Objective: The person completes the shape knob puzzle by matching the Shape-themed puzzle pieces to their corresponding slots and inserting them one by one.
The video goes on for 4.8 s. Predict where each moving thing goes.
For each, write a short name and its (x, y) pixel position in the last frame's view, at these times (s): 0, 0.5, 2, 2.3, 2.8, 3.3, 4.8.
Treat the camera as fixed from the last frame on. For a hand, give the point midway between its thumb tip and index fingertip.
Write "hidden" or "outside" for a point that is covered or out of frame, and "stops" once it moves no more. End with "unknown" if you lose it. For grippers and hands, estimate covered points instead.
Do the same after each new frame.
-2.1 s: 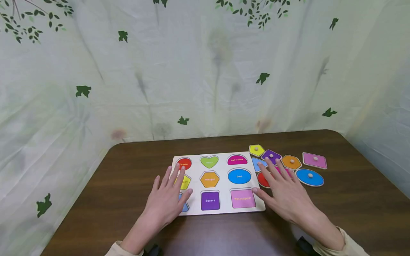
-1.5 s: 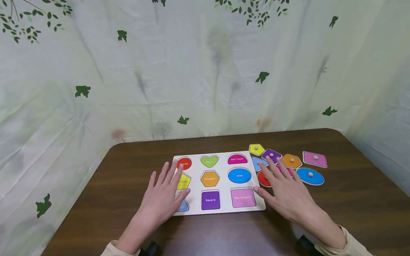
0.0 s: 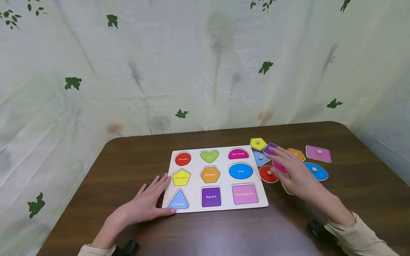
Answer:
red circle puzzle piece: (269, 174) (269, 174) (255, 169) (241, 163) (219, 158) (204, 155) (181, 160)
right hand: (261, 165) (262, 174) (249, 170) (235, 164) (215, 158) (198, 154) (175, 159)

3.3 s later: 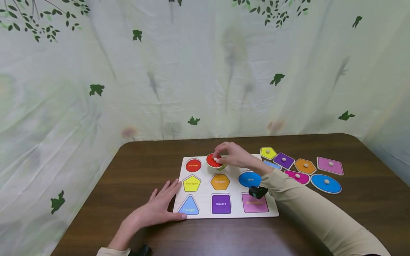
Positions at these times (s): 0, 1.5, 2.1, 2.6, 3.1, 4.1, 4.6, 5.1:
red circle puzzle piece: (215, 161) (192, 165) stops
right hand: (209, 160) (186, 164) (193, 158) (204, 159) (220, 164) (261, 179) (285, 189) (297, 196)

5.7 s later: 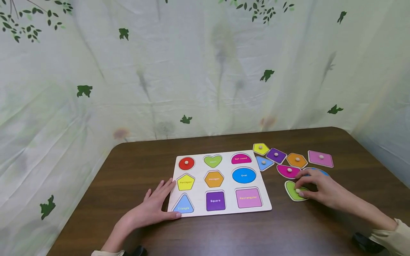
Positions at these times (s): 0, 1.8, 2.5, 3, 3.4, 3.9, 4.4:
green heart puzzle piece: (297, 191) (241, 165) (225, 158) (216, 157) (213, 159) stops
right hand: (290, 192) (235, 166) (220, 159) (212, 157) (208, 159) (206, 161) (210, 158)

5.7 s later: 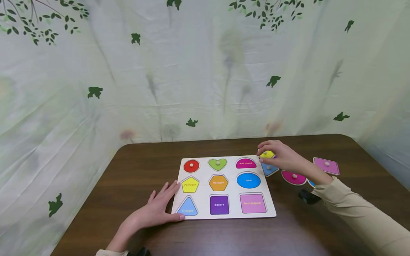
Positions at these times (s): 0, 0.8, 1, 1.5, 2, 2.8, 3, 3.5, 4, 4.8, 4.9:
magenta half-round puzzle piece: (294, 178) (294, 178) (294, 178) (293, 177) (294, 178) (285, 175) (280, 174) (269, 166) (259, 161) (246, 161) (246, 161)
right hand: (253, 159) (281, 173) (284, 175) (287, 177) (286, 179) (279, 176) (274, 173) (263, 165) (254, 161) (242, 161) (241, 161)

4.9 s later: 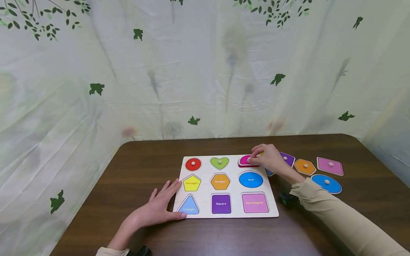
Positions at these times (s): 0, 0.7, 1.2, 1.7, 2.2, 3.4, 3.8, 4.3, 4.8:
yellow pentagon puzzle piece: (264, 154) (264, 154) (264, 154) (264, 154) (268, 152) (268, 152) (267, 154) (263, 158) (257, 162)
right hand: (244, 160) (242, 162) (245, 161) (257, 155) (260, 150) (262, 151) (262, 153) (257, 157) (251, 161)

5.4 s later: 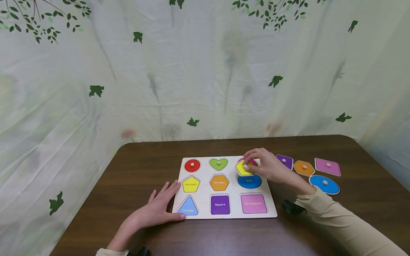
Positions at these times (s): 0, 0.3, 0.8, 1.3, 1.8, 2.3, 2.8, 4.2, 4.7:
yellow pentagon puzzle piece: (245, 168) (238, 172) (222, 178) (210, 179) (202, 180) (193, 182) stops
right hand: (238, 167) (230, 171) (216, 177) (204, 179) (194, 179) (187, 180) (184, 183) (203, 172) (217, 169)

